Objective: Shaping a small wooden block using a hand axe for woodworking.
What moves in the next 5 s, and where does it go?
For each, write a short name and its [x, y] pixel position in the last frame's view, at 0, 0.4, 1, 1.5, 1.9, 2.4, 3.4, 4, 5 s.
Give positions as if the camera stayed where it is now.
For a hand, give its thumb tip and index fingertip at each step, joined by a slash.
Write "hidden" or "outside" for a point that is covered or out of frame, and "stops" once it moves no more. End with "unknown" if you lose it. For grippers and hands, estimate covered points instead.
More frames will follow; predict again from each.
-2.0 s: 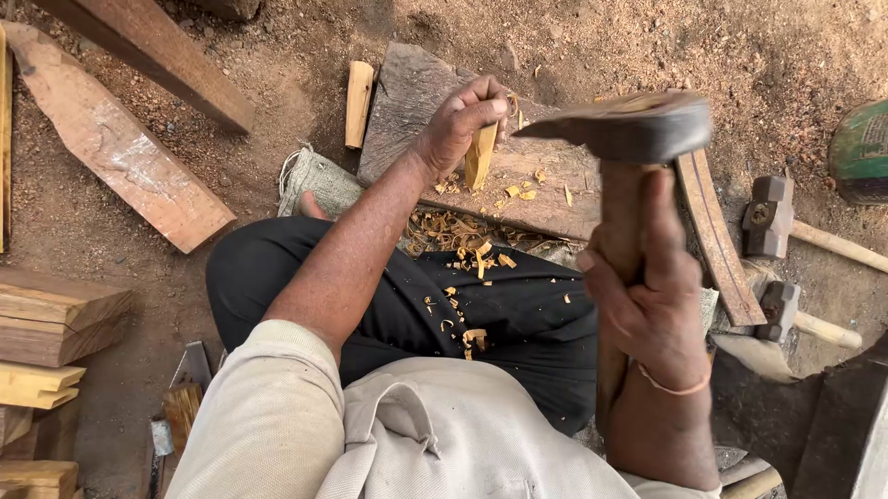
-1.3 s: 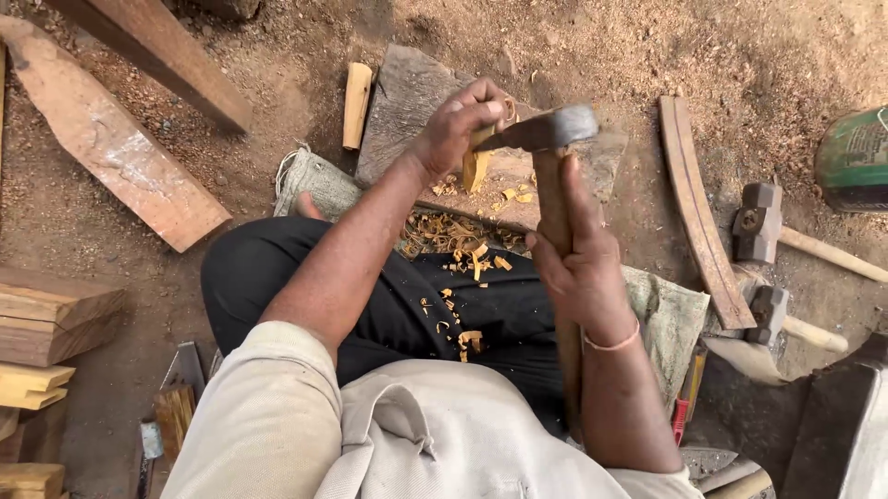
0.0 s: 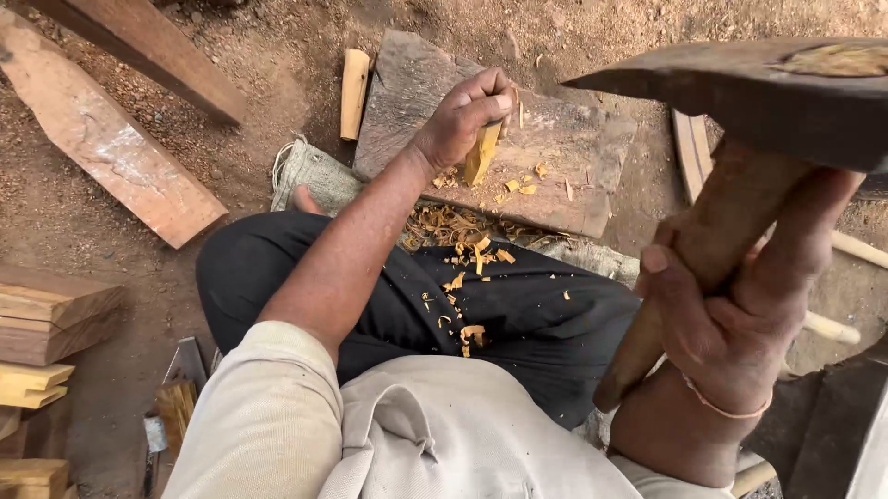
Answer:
hand axe (adze) with wooden handle: [728, 201] [660, 198] [711, 203] [717, 202] [676, 197] [672, 204] [528, 220] [562, 198] [557, 216]
left hand: [507, 101]/[498, 109] [501, 96]/[493, 104] [500, 98]/[494, 105] [500, 99]/[495, 105] [497, 94]/[490, 102] [503, 93]/[494, 100] [499, 108]/[499, 108] [499, 99]/[494, 102] [489, 96]/[487, 99]
right hand: [629, 257]/[725, 160] [608, 248]/[694, 137] [650, 244]/[799, 178] [612, 245]/[696, 178] [626, 249]/[744, 170] [608, 256]/[689, 142] [521, 257]/[538, 183] [551, 242]/[580, 164] [549, 257]/[577, 178]

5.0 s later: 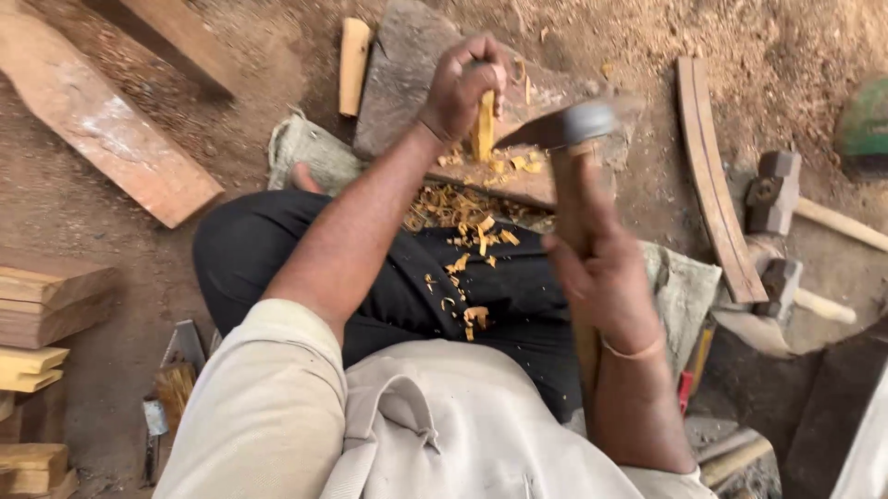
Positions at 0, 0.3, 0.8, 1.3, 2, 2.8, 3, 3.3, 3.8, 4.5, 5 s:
hand axe (adze) with wooden handle: [570, 201] [561, 191] [634, 198] [681, 198] [550, 206] [575, 246] [575, 246] [541, 216] [665, 188] [569, 181] [557, 182]
small yellow wooden block: [484, 123] [485, 124] [487, 123] [485, 122] [501, 95] [491, 93] [478, 98] [466, 87] [479, 127] stops
left hand: [498, 71]/[496, 75] [500, 77]/[499, 77] [512, 75]/[501, 70] [513, 75]/[502, 74] [530, 98]/[514, 85] [507, 25]/[502, 33] [471, 11]/[502, 40] [462, 9]/[481, 42] [499, 66]/[497, 79] [504, 76]/[493, 86] [503, 73]/[495, 86]
right hand: [557, 243]/[592, 162] [535, 233]/[555, 160] [581, 247]/[640, 163] [611, 252]/[719, 174] [530, 235]/[573, 169] [766, 339]/[769, 277] [705, 323]/[721, 295] [526, 262]/[561, 203] [611, 252]/[707, 178] [574, 235]/[647, 148] [565, 240]/[615, 157]

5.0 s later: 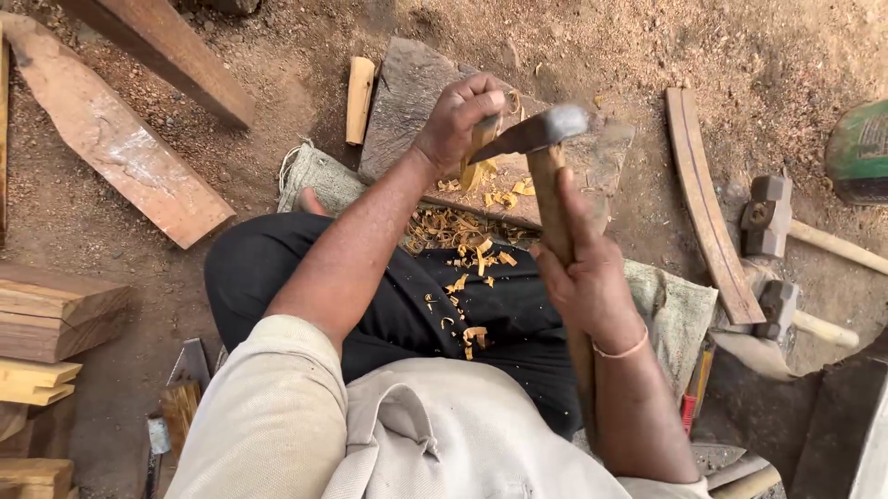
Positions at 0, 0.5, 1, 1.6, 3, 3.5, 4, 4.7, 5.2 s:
hand axe (adze) with wooden handle: [551, 201] [545, 210] [536, 212] [544, 221] [539, 252] [539, 252] [523, 245] [594, 192] [648, 202]
small yellow wooden block: [479, 150] [480, 145] [480, 141] [476, 141] [496, 144] [484, 134] [478, 140] [477, 151] [480, 153]
left hand: [499, 100]/[492, 112] [500, 98]/[491, 110] [501, 97]/[488, 109] [496, 81]/[490, 94] [516, 89]/[519, 105] [499, 78]/[504, 95] [488, 79]/[500, 102] [499, 99]/[499, 111] [501, 105]/[500, 117]
right hand: [561, 256]/[606, 176] [589, 252]/[659, 180] [544, 258]/[567, 179] [527, 269]/[545, 196] unknown

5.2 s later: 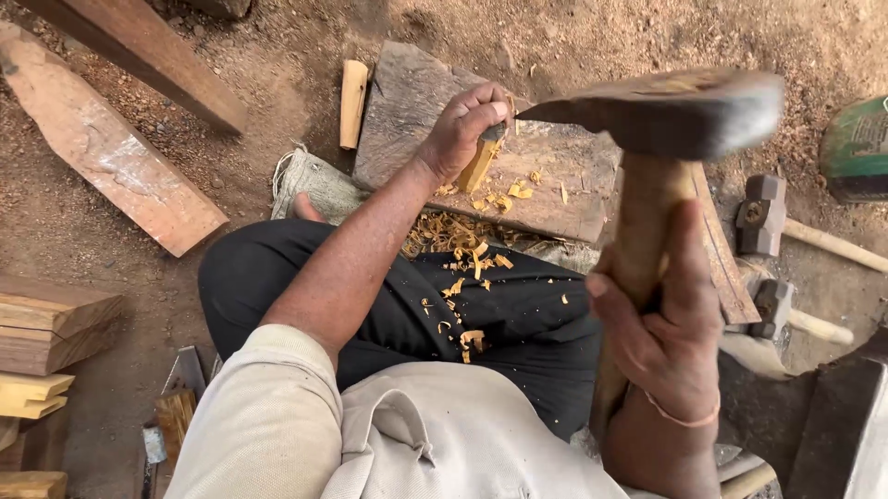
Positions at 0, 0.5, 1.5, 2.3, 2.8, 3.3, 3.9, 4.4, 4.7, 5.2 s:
hand axe (adze) with wooden handle: [647, 208] [640, 211] [590, 214] [528, 237] [581, 201] [567, 200] [582, 207] [588, 194] [533, 205] [521, 228]
small yellow wooden block: [480, 158] [480, 154] [475, 150] [478, 146] [482, 154] [483, 145] [485, 146] [475, 139] [468, 141] [467, 146]
left hand: [501, 111]/[500, 123] [496, 104]/[497, 116] [491, 97]/[489, 108] [485, 96]/[495, 97] [500, 108]/[497, 111] [499, 104]/[498, 105] [500, 101]/[498, 103] [490, 93]/[489, 97] [485, 96]/[483, 101] [482, 90]/[482, 94]
right hand: [597, 282]/[689, 208] [591, 275]/[680, 208] [557, 270]/[603, 200] [520, 276]/[541, 206] [558, 258]/[618, 183] [557, 247]/[597, 169] [557, 274]/[586, 198] [558, 260]/[598, 183] [546, 254]/[577, 179] [518, 270]/[530, 197]

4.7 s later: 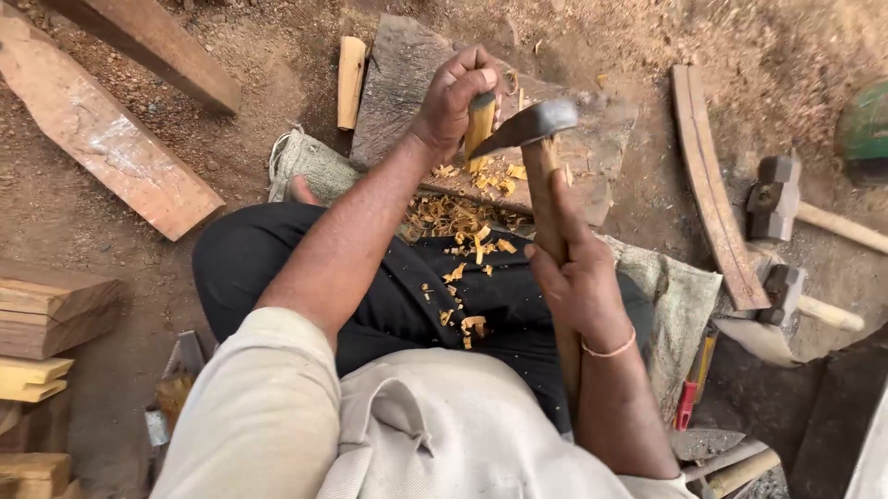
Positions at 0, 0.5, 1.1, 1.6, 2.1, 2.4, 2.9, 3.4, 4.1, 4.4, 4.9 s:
hand axe (adze) with wooden handle: [545, 194] [533, 217] [535, 220] [631, 195] [630, 192] [587, 183] [568, 192] [581, 195] [574, 201] [572, 186] [561, 187]
left hand: [497, 80]/[495, 85] [494, 74]/[494, 78] [476, 44]/[494, 76] [500, 73]/[502, 92] [502, 79]/[500, 95] [496, 66]/[500, 84] [484, 60]/[490, 74] [480, 54]/[484, 73] [495, 79]/[497, 95] [494, 89]/[495, 96] [495, 94]/[497, 102]
right hand: [559, 245]/[594, 168] [529, 260]/[544, 186] [530, 259]/[552, 192] [584, 260]/[665, 175] [582, 255]/[671, 184] [560, 248]/[598, 166] [554, 254]/[586, 173] [554, 248]/[593, 169] [548, 263]/[578, 181] [574, 237]/[626, 154] [574, 242]/[634, 157]

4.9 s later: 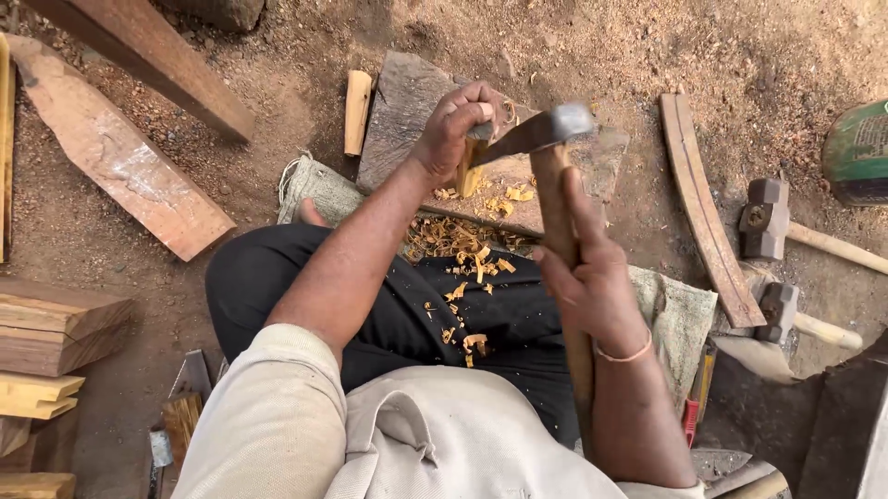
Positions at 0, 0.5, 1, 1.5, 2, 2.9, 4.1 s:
hand axe (adze) with wooden handle: [554, 201] [544, 209] [543, 208] [520, 229] [543, 211] [527, 229] [531, 230]
left hand: [490, 115]/[491, 122] [492, 109]/[495, 114] [494, 105]/[494, 113] [485, 103]/[486, 113] [495, 106]/[485, 110] [502, 106]/[490, 119] [486, 85]/[487, 97]
right hand: [567, 254]/[621, 172] [538, 257]/[559, 179] [532, 258]/[546, 182] [521, 272]/[527, 200] [533, 265]/[550, 192] [526, 270]/[537, 201] [519, 271]/[542, 205]

